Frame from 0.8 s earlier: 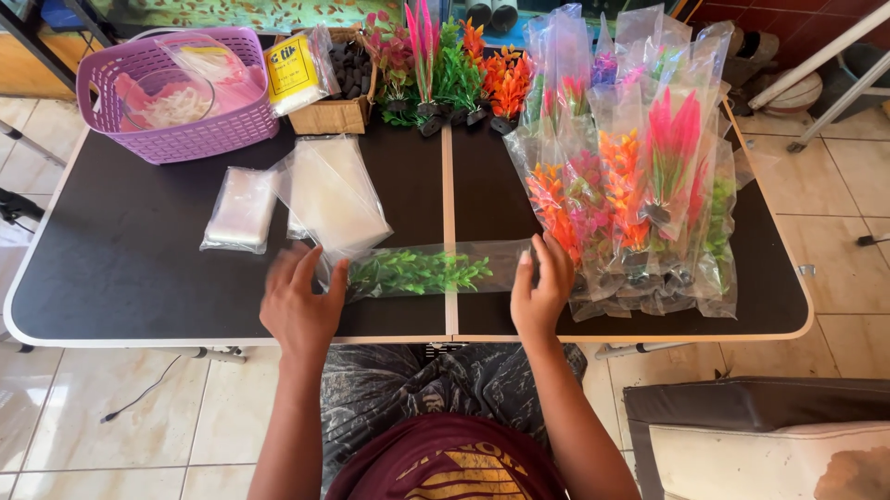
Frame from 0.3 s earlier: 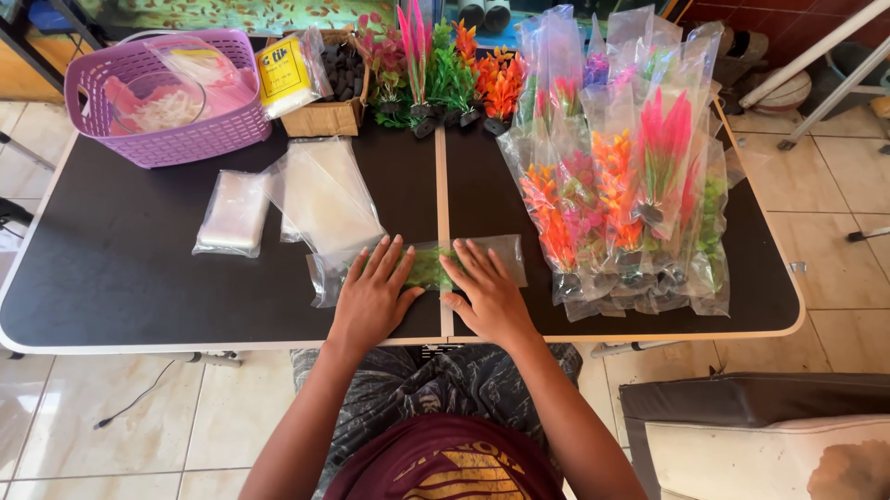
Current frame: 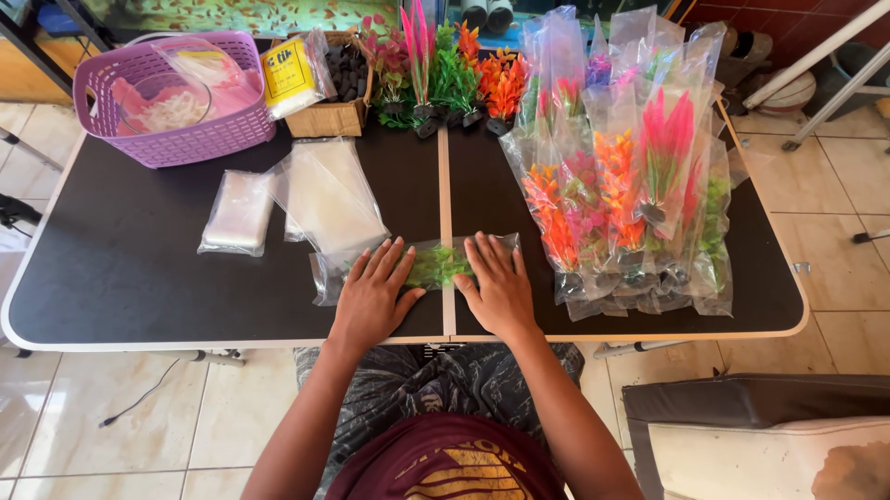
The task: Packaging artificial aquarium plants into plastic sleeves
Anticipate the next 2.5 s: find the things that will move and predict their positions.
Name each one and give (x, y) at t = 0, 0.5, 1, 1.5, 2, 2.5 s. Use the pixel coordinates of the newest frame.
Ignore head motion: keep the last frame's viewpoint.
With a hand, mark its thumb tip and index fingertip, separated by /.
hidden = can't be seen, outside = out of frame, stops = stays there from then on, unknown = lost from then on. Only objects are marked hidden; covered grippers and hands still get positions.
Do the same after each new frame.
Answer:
green artificial plant in a clear plastic sleeve: (420, 268) (419, 267) (419, 268) (405, 221) (415, 220) (426, 200)
left hand: (424, 290)/(413, 249) (419, 284)/(396, 245) (418, 285)/(395, 243) (390, 235)/(438, 240) (397, 235)/(414, 238) (398, 226)/(403, 215)
right hand: (455, 278)/(466, 241) (459, 273)/(470, 241) (503, 263)/(512, 230) (480, 292)/(483, 240) (462, 307)/(465, 270) (468, 286)/(480, 249)

